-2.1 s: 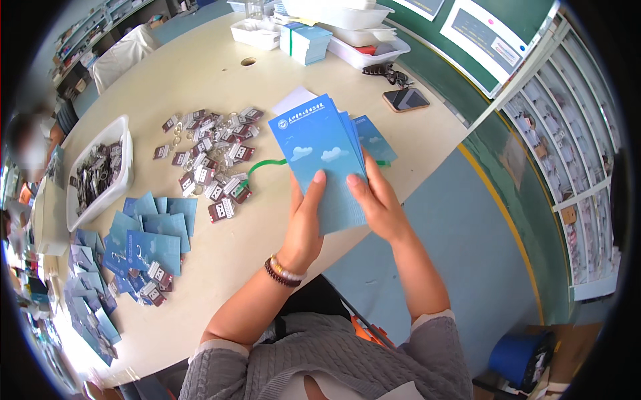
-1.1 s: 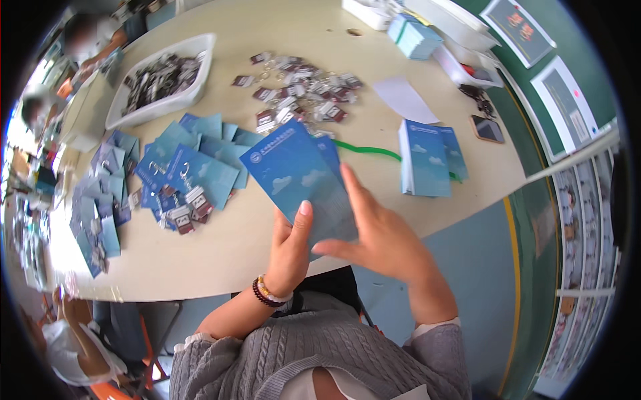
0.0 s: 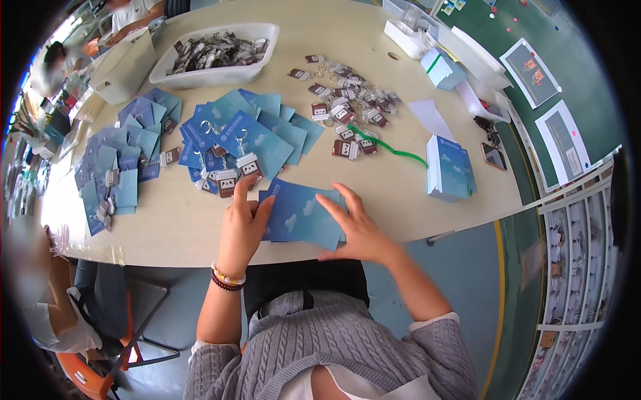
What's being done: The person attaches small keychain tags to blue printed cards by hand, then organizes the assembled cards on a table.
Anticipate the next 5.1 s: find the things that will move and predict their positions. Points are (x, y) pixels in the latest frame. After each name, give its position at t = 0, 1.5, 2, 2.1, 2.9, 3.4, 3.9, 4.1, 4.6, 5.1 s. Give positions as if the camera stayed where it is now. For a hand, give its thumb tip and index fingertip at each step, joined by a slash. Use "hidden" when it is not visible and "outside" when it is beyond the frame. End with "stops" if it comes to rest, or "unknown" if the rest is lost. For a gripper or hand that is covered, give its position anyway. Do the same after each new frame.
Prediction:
green paper band: (391, 150) (391, 150) (400, 146) (396, 145) (475, 120) (561, 96) (462, 138) (461, 137) (461, 128) (461, 128)
blue cloud card: hidden hidden hidden hidden hidden hidden hidden hidden (295, 208) (288, 163)
left hand: (271, 201)/(255, 179) (268, 210)/(257, 194) (257, 203)/(246, 194) (262, 201)/(251, 193) (270, 205)/(261, 174) (272, 207)/(265, 178) (265, 210)/(257, 181) (265, 212)/(255, 183) (264, 207)/(253, 181) (255, 162)/(259, 157)
right hand: (322, 247)/(326, 191) (415, 164)/(428, 153) (423, 143)/(425, 142) (414, 136)/(415, 130) (468, 116)/(455, 121) (570, 98)/(561, 87) (484, 140)/(492, 137) (446, 119)/(453, 122) (362, 132)/(365, 131) (354, 162)/(364, 157)

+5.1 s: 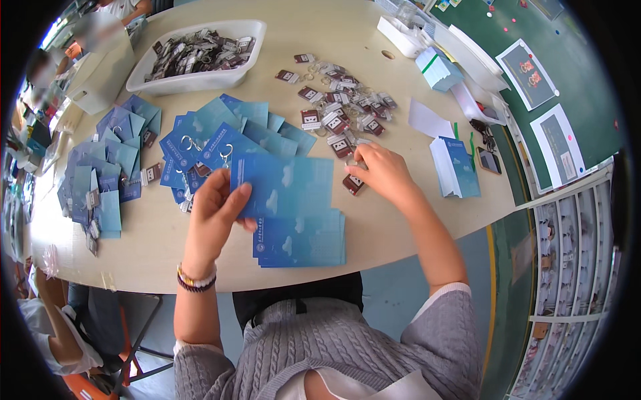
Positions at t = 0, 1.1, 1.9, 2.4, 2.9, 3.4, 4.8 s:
blue cloud card: (282, 186) (293, 172) (293, 182) (301, 182) (294, 175) (239, 96) (239, 96)
blue cloud card: hidden hidden hidden hidden hidden (295, 236) (303, 206)
brown panda cup keychain: (354, 181) (308, 198) (288, 186) (284, 184) (286, 177) (245, 90) (245, 90)
brown panda cup keychain: hidden hidden hidden hidden hidden (367, 158) (314, 229)
left hand: (246, 185)/(250, 177) (267, 175)/(273, 168) (254, 176)/(269, 166) (255, 171)/(271, 177) (255, 171)/(267, 181) (170, 106)/(160, 96) (278, 211)/(274, 194)
right hand: (350, 174)/(361, 168) (283, 156)/(285, 159) (278, 169)/(283, 167) (276, 171)/(281, 171) (291, 164)/(303, 162) (355, 133)/(363, 130) (294, 205)/(295, 211)

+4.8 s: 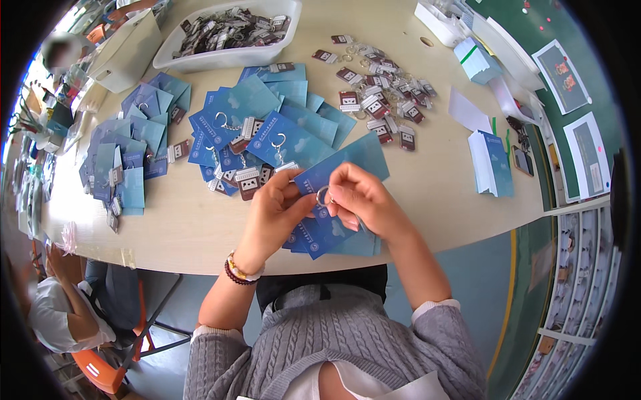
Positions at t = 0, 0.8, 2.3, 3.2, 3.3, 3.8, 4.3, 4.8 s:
blue cloud card: (339, 190) (340, 202) (262, 94) (297, 125) stops
blue cloud card: hidden hidden (327, 212) (323, 181) (318, 184) (315, 216) (326, 221) (326, 219)
brown panda cup keychain: (353, 215) (328, 206) (235, 134) (261, 145) stops
brown panda cup keychain: hidden hidden (401, 139) (406, 196) (370, 224) (345, 233) (317, 219) (312, 220)
left hand: (314, 194)/(310, 175) (307, 201)/(309, 215) (239, 104)/(224, 114) (296, 164)/(293, 160) (304, 167)/(299, 161) (308, 192)/(295, 179) (298, 226)/(306, 212) (290, 215)/(299, 220)
right hand: (333, 188)/(332, 194) (332, 201)/(337, 199) (393, 114)/(406, 118) (385, 138)/(369, 150) (330, 183)/(323, 184) (327, 204)/(332, 202) (316, 214)/(325, 209) (313, 216)/(323, 215)

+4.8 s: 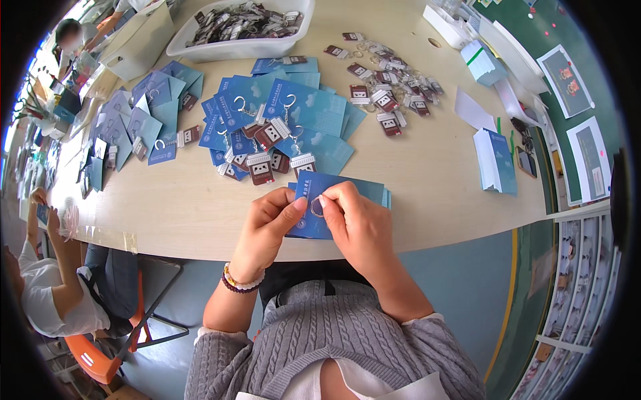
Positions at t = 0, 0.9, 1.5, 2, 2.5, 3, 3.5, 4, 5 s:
blue cloud card: (335, 206) (321, 81) stops
blue cloud card: hidden (339, 211) (327, 202) (332, 208) (333, 205) (332, 210) (328, 207) (333, 117) (333, 117)
blue cloud card: hidden hidden hidden hidden hidden hidden hidden (345, 212) (326, 200)
brown panda cup keychain: (320, 207) (336, 89) stops
brown panda cup keychain: hidden hidden (388, 127) (394, 124) (328, 206) (314, 214) (321, 207) (351, 132) (351, 132)
brown panda cup keychain: hidden hidden hidden hidden (349, 95) (349, 95) (349, 95) (354, 98) (401, 186)
left hand: (300, 199)/(308, 205) (287, 189)/(273, 169) (287, 196)/(284, 203) (289, 205)/(290, 208) (294, 204)/(293, 203) (292, 209)/(300, 198) (290, 194)/(287, 167) (233, 127)/(226, 121) (297, 204)/(285, 209)
right hand: (324, 200)/(333, 199) (371, 109)/(371, 110) (392, 119)/(394, 115) (399, 113)/(400, 110) (323, 189)/(322, 190) (312, 207)/(314, 204) (328, 199)/(335, 191) (368, 102)/(373, 97) (409, 159)/(400, 160)

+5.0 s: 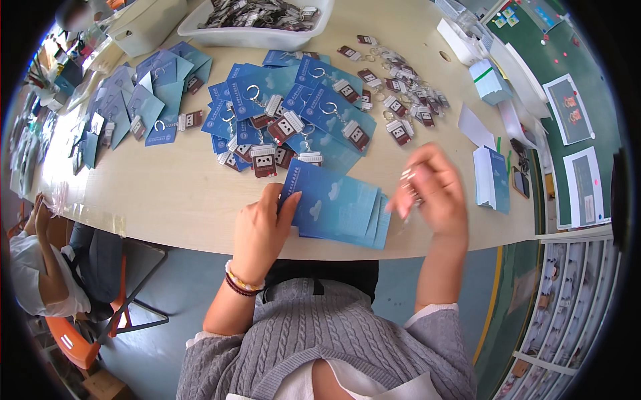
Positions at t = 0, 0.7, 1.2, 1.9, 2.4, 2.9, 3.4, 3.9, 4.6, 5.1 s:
blue cloud card: (327, 200) (337, 206) (336, 206) (336, 194) (287, 79) stops
blue cloud card: hidden hidden hidden hidden (333, 202) (340, 206) (333, 181) (341, 179) (332, 202) (333, 208)
brown panda cup keychain: (411, 195) (321, 209) (324, 208) (330, 198) (273, 107) stops
brown panda cup keychain: hidden hidden hidden hidden hidden (419, 145) (338, 196) (336, 235) (320, 205) (318, 215)
left hand: (298, 202)/(285, 205) (302, 209)/(312, 210) (308, 205)/(313, 212) (310, 177)/(300, 201) (240, 65)/(221, 65) (312, 195)/(298, 194) (300, 181)/(295, 191) (305, 189)/(312, 188) (293, 199)/(297, 201) (298, 215)/(310, 209)
right hand: (420, 170)/(411, 169) (327, 205)/(329, 198) (331, 205)/(335, 195) (346, 203)/(347, 191) (386, 116)/(389, 114) (432, 135)/(433, 137) (338, 189)/(341, 189) (330, 195)/(336, 192) (321, 196)/(322, 196) (317, 203)/(321, 204)

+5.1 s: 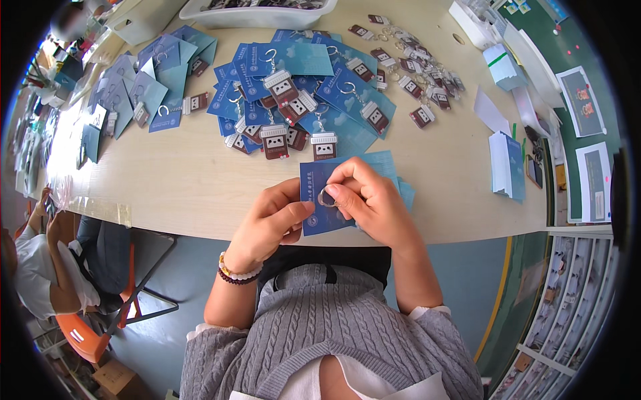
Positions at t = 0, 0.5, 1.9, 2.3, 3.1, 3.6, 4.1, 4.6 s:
blue cloud card: (346, 192) (345, 189) (298, 90) stops
brown panda cup keychain: (330, 200) (329, 194) (295, 130) stops
brown panda cup keychain: hidden (425, 116) (445, 126) (340, 181) (343, 195) (372, 209) (401, 201) (355, 221)
left hand: (310, 200)/(322, 194) (308, 185)/(315, 200) (307, 164)/(305, 175) (310, 166)/(301, 166) (310, 177)/(292, 198) (318, 210)/(316, 208) (308, 222)/(312, 210) (301, 204)/(307, 197)
right hand: (329, 187)/(334, 188) (334, 187)/(341, 183) (471, 115)/(467, 116) (335, 173)/(340, 176) (339, 186)/(343, 187) (373, 206)/(378, 202) (402, 200)/(409, 199) (359, 220)/(365, 213)

